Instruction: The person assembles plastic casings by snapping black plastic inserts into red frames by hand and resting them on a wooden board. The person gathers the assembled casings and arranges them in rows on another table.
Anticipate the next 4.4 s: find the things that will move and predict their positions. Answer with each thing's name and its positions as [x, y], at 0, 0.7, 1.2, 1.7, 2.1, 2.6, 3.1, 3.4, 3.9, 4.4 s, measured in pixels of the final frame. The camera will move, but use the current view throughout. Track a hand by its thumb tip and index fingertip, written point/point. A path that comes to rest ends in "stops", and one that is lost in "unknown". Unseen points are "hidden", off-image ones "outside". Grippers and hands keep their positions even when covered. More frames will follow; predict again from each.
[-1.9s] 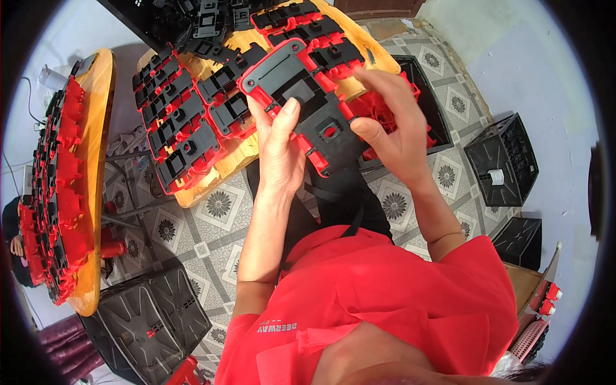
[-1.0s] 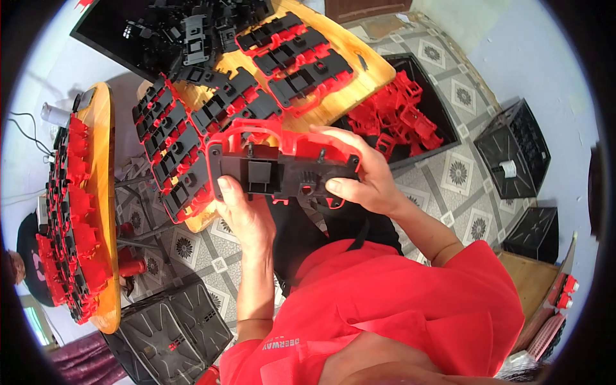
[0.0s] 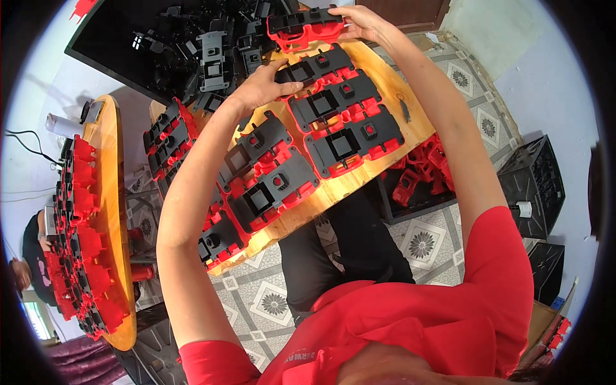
red and black casing: [306, 26] [286, 54] stops
red plastic frame: hidden hidden [410, 187] [406, 185] [408, 188] [377, 241] [290, 289] [277, 283] [259, 258] [262, 265]
black plastic insert: [210, 102] [210, 102] [210, 102] [210, 102] [210, 102] [210, 102] [223, 105] [212, 96] [243, 288] [266, 259]
left hand: [305, 88]/[285, 62] [296, 96]/[270, 72] [269, 236]/[253, 163] [311, 299]/[298, 269] [336, 282]/[330, 248] [389, 255]/[368, 201] [281, 305]/[285, 237] [254, 282]/[269, 230] [219, 247]/[246, 207] [224, 260]/[234, 213]
right hand: [328, 10]/[326, 14] [305, 37]/[302, 44] [445, 124]/[442, 127] [389, 194]/[392, 185] [403, 180]/[406, 178] [409, 284]/[401, 277] [243, 103]/[226, 100] [223, 92]/[216, 87] [326, 286]/[289, 288] [322, 279]/[292, 281]

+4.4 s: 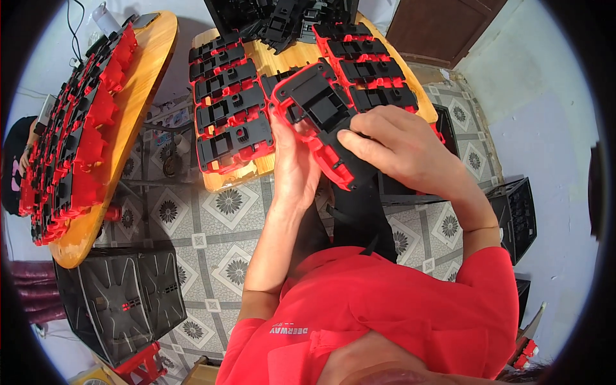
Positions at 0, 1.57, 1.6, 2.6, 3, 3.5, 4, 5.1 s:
red plastic frame: [313, 130] [267, 34] [271, 35] [285, 47] [290, 52] stops
black plastic insert: [327, 116] [266, 24] [270, 25] [284, 41] [290, 47] stops
red plastic frame: hidden hidden hidden hidden [389, 158] [411, 166] [415, 146] [285, 147]
left hand: [276, 120]/[286, 102] [251, 25]/[245, 37] [254, 25]/[246, 37] [289, 116]/[284, 86] [358, 218]/[356, 199] [363, 196]/[362, 180] [397, 156]/[394, 134] [241, 163]/[261, 121]
right hand: [366, 148]/[347, 133] [290, 41]/[267, 5] [294, 42]/[272, 5] unknown

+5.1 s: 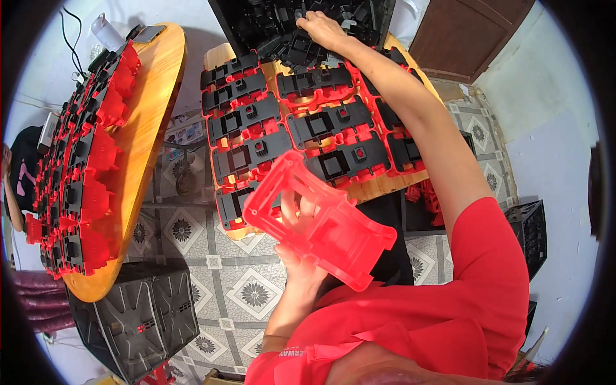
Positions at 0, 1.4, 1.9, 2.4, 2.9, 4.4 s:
red plastic frame: [320, 221] [335, 178] [338, 170] [309, 216] [286, 228] outside
black plastic insert: [300, 43] [338, 171] [335, 176] [305, 225] [290, 241] outside
left hand: [274, 249]/[289, 181] [319, 172]/[278, 139] [284, 166]/[287, 138] [260, 228]/[257, 174] [303, 240]/[275, 214] outside
right hand: [305, 28]/[297, 21] [380, 203]/[394, 161] [387, 199]/[388, 141] [355, 246]/[356, 186] [327, 269]/[347, 186] [257, 358]/[232, 351]

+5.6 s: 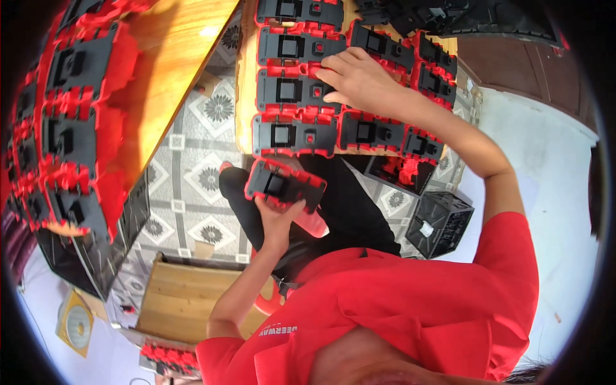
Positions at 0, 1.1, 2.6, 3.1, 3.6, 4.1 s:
red plastic frame: [285, 186] [273, 176] outside [278, 365] [277, 363] [244, 365]
black plastic insert: [284, 187] [273, 176] outside [278, 365] [277, 363] [244, 365]
red and black casing: [295, 136] [275, 142] outside [263, 369] [261, 366] [229, 364]
red and black casing: [294, 91] [283, 99] outside [249, 375] [247, 371] [215, 369]
red and black casing: hidden hidden outside outside [223, 375] [204, 372]
left hand: [302, 203]/[274, 183] [278, 174]/[247, 178] outside [275, 369]/[282, 363] [270, 372]/[281, 367] [237, 369]/[245, 366]
right hand: [330, 96]/[326, 75] [305, 120]/[302, 88] outside [253, 368]/[240, 367] [223, 371]/[210, 371] [202, 363]/[193, 362]

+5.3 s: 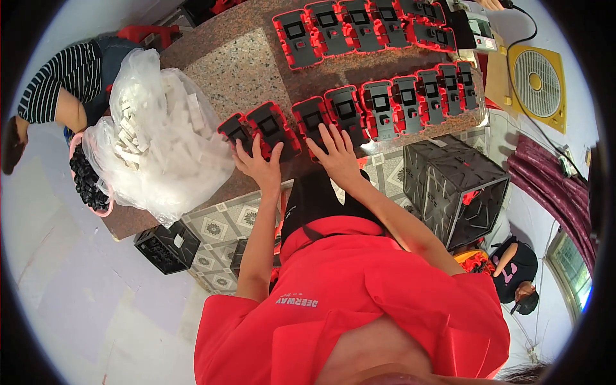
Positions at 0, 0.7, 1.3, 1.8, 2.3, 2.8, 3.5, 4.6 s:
red and black casing: [238, 134] [226, 51] [234, 58] stops
red and black casing: [273, 130] [258, 51] [266, 50] stops
red and black casing: [347, 116] [347, 116] [346, 107] [336, 93] stops
red and black casing: [379, 111] [379, 111] [371, 101] [372, 91] [366, 84] stops
red and black casing: [407, 105] [407, 105] [402, 97] [402, 87] [396, 78] stops
red and black casing: [430, 97] [430, 97] [425, 88] [421, 75] stops
red and black casing: [449, 90] [449, 90] [449, 90] [443, 86] [436, 79] [443, 76] stops
red and black casing: [467, 87] [467, 87] [467, 87] [469, 87] [460, 75] stops
red plastic chair: [286, 228] [286, 228] [286, 228] [286, 228] [286, 228] [286, 228] [286, 228] [266, 212]
left hand: [280, 145]/[257, 133] [266, 65]/[238, 51] [357, 139]/[373, 127] [386, 134]/[406, 122] [376, 130]/[399, 117] [362, 139]/[387, 133] [381, 209]/[401, 212] [396, 225]/[402, 231]
right hand: [323, 158]/[310, 139] [332, 164]/[334, 139] [394, 115]/[424, 103] [453, 97]/[479, 103] [444, 93]/[467, 97] [421, 149]/[424, 147] [321, 255]/[318, 255] [250, 209]/[246, 206]

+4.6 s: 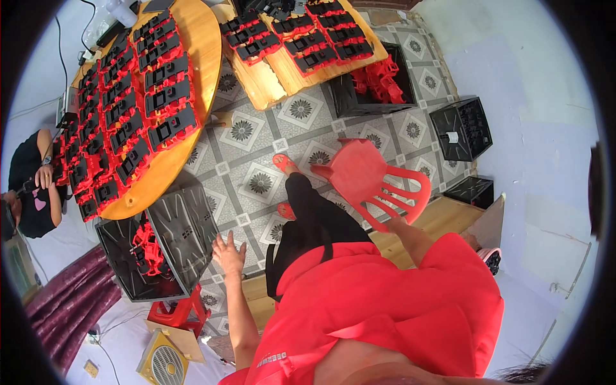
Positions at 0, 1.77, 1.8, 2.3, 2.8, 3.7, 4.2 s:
red plastic frame: [294, 28] [271, 61] [262, 76] [323, 334] [366, 319] [369, 338] [369, 338]
black plastic insert: [294, 25] [271, 60] [262, 75] [322, 334] [366, 319] [369, 338] [369, 338]
red and black casing: [316, 59] [313, 110] [308, 121] [367, 306] [399, 294] [381, 298] [278, 322]
red and black casing: [305, 42] [295, 83] [287, 97] [345, 319] [382, 306] [386, 323] [386, 323]
red plastic chair: [368, 178] [386, 195] [386, 195] [386, 195] [386, 195] [386, 195] hidden
left hand: [245, 244]/[230, 230] [311, 104]/[301, 118] [310, 121]/[301, 135] [364, 308]/[364, 306] [395, 296]/[398, 290] [379, 305]/[384, 300] [272, 325]/[282, 322]
right hand: [389, 223]/[392, 223] [301, 56]/[268, 47] [294, 72]/[260, 65] [324, 313]/[306, 326] [369, 303]/[350, 318] [355, 316]/[330, 322] [283, 227]/[268, 227]

